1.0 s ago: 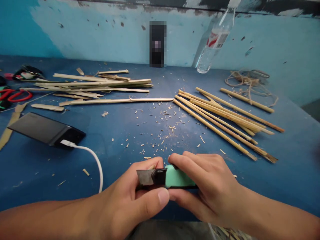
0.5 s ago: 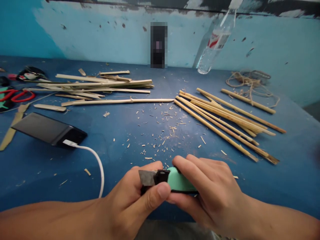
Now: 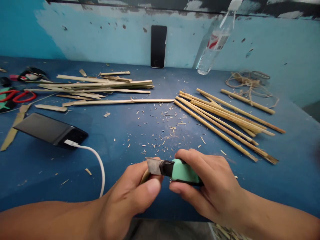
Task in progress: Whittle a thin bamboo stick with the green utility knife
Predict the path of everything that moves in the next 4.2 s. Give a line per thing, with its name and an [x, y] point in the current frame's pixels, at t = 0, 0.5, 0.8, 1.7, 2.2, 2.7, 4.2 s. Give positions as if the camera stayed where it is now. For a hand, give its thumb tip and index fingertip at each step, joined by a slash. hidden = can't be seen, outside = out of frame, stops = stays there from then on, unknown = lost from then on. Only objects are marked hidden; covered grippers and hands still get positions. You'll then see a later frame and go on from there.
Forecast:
green utility knife: [180, 171] [181, 170] [181, 170] [177, 175] [179, 177] [178, 180] [178, 184]
thin bamboo stick with whittled tip: [146, 176] [156, 179] [155, 178] hidden hidden hidden [148, 199]
left hand: [161, 177]/[153, 195] [154, 182]/[160, 186] [165, 183]/[171, 188] [167, 175]/[161, 192] [169, 180]/[163, 196] [167, 181]/[164, 201] [173, 191]/[164, 231]
right hand: [173, 185]/[176, 164] [176, 183]/[178, 162] [175, 184]/[178, 165] [171, 190]/[176, 169] [174, 195]/[181, 178] [173, 197]/[179, 176] [173, 207]/[175, 172]

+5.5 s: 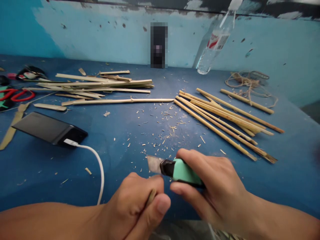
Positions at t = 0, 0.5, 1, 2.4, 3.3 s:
green utility knife: [180, 171] [190, 155] [192, 153] [199, 126] [154, 167]
thin bamboo stick with whittled tip: [151, 198] [160, 173] [158, 170] [149, 210] [190, 142]
left hand: [169, 188]/[161, 223] [157, 166]/[162, 184] [155, 162]/[168, 165] [178, 209]/[142, 218] unknown
right hand: [173, 186]/[178, 167] [181, 165]/[182, 149] [183, 164]/[185, 147] [186, 138]/[190, 132] [189, 140]/[169, 145]

